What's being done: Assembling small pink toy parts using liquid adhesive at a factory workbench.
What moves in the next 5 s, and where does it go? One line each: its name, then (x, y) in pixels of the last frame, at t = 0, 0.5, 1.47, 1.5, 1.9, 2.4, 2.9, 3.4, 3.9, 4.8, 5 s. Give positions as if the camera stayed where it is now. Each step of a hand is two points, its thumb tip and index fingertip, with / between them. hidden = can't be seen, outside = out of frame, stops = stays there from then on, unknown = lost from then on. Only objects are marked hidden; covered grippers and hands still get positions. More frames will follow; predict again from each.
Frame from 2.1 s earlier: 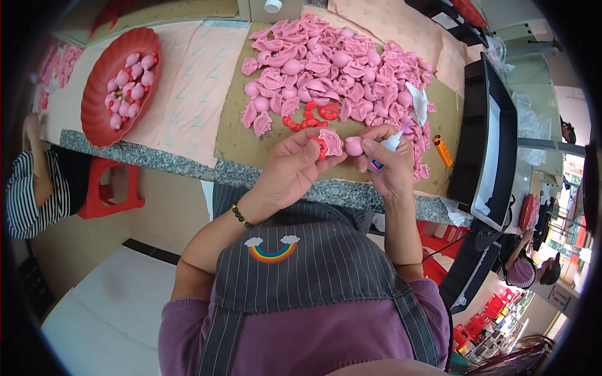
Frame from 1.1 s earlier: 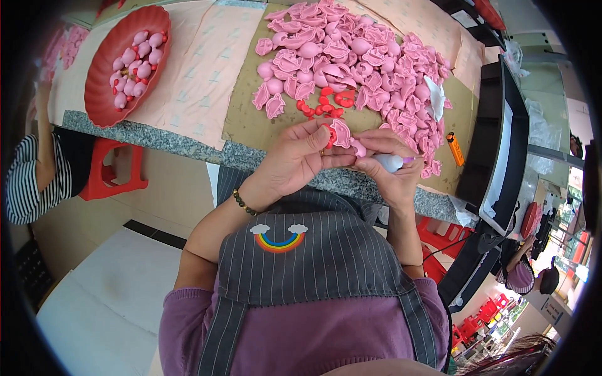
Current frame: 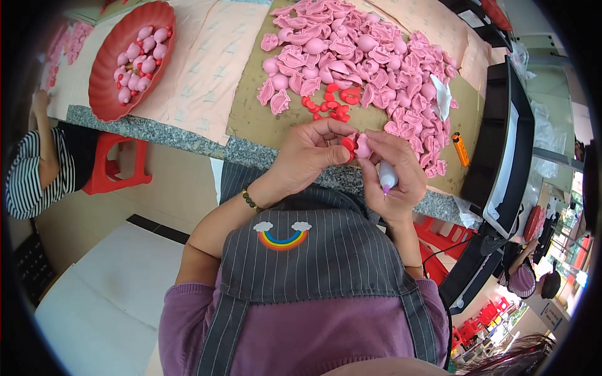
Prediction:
pink toy half-shell with red feet: (351, 145) (351, 145) (358, 161) (357, 160) (355, 160) (360, 164) (348, 154) (369, 143) (369, 143) (354, 139) (354, 133)
rounded pink toy half-shell: (363, 146) (362, 147) (365, 157) (364, 156) (363, 155) (367, 159) (354, 157) (375, 149) (375, 150) (360, 145) (358, 140)
small white glue bottle with purple nozzle: (387, 176) (385, 177) (381, 176) (379, 175) (376, 175) (383, 185) (380, 179) (394, 177) (396, 177) (384, 161) (377, 156)
left hand: (348, 149)/(354, 131) (347, 154)/(355, 131) (349, 164)/(355, 143) (349, 165)/(355, 143) (351, 160)/(352, 138) (354, 170)/(356, 155) (333, 154)/(336, 141) (352, 138)/(355, 127) (350, 139)/(354, 128) (342, 139)/(348, 123) (343, 133)/(348, 119)
right hand: (368, 157)/(372, 142) (368, 157)/(371, 144) (348, 171)/(365, 139) (347, 174)/(364, 139) (341, 175)/(354, 139) (345, 178)/(370, 150) (351, 172)/(372, 149) (386, 165)/(398, 153) (389, 162)/(400, 152) (362, 159)/(371, 148) (358, 151)/(368, 142)

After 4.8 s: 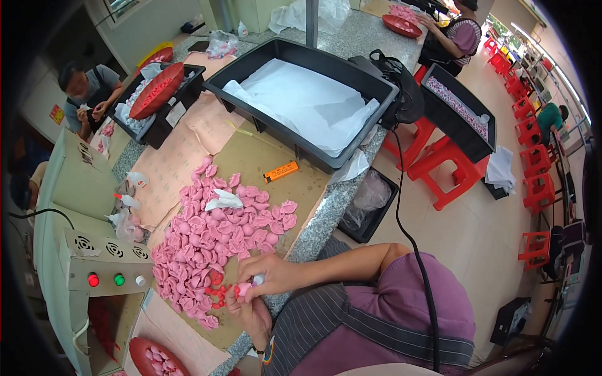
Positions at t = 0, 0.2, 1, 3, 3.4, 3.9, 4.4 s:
pink toy half-shell with red feet: (239, 293) (238, 289) (242, 287) (251, 295) (248, 293) (249, 292) (251, 296)
small white glue bottle with purple nozzle: (258, 279) (257, 278) (255, 276) (261, 284) (258, 280) (256, 277) (265, 289)
left hand: (241, 297)/(233, 287) (239, 292)/(232, 283) (242, 289)/(231, 283) (257, 300)/(249, 294) (254, 297)/(244, 289) (255, 297)/(239, 290) (253, 304)/(243, 293)
right hand: (249, 299)/(244, 289) (247, 295)/(243, 285) (247, 292)/(235, 279) (260, 305)/(248, 287) (257, 298)/(242, 285) (255, 293)/(243, 280) (257, 299)/(242, 285)

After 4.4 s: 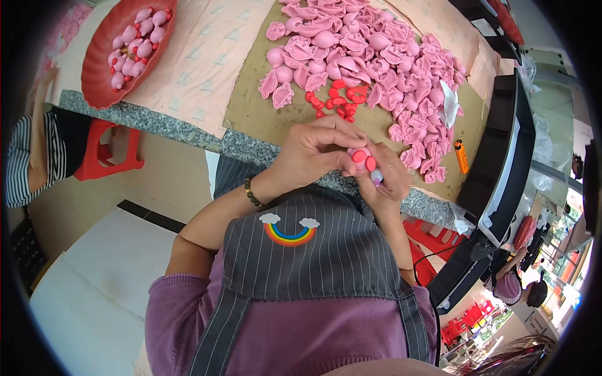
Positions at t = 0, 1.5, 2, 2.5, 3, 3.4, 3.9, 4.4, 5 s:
pink toy half-shell with red feet: (359, 158) (361, 151) (357, 151) (352, 141) (340, 141) (342, 142) (340, 143) (336, 141) (332, 138)
rounded pink toy half-shell: (366, 153) (358, 145) (356, 146) (349, 137) (347, 140) (349, 140) (347, 142) (344, 141) (341, 137)
small white glue bottle with purple nozzle: (376, 177) (388, 159) (380, 162) (380, 153) (381, 157) (383, 161) (378, 166) (375, 170) (376, 160)
left hand: (356, 167)/(364, 147) (359, 160)/(362, 137) (350, 156)/(358, 140) (356, 157)/(361, 132) (342, 151)/(349, 128) (343, 147)/(352, 129) (337, 146)/(345, 132) (332, 142)/(338, 132) (332, 139)/(338, 126)
right hand: (349, 162)/(368, 139) (364, 168)/(377, 132) (350, 156)/(361, 141) (355, 145)/(359, 129) (352, 151)/(357, 140) (352, 149)/(359, 142) (355, 151)/(359, 147) stops

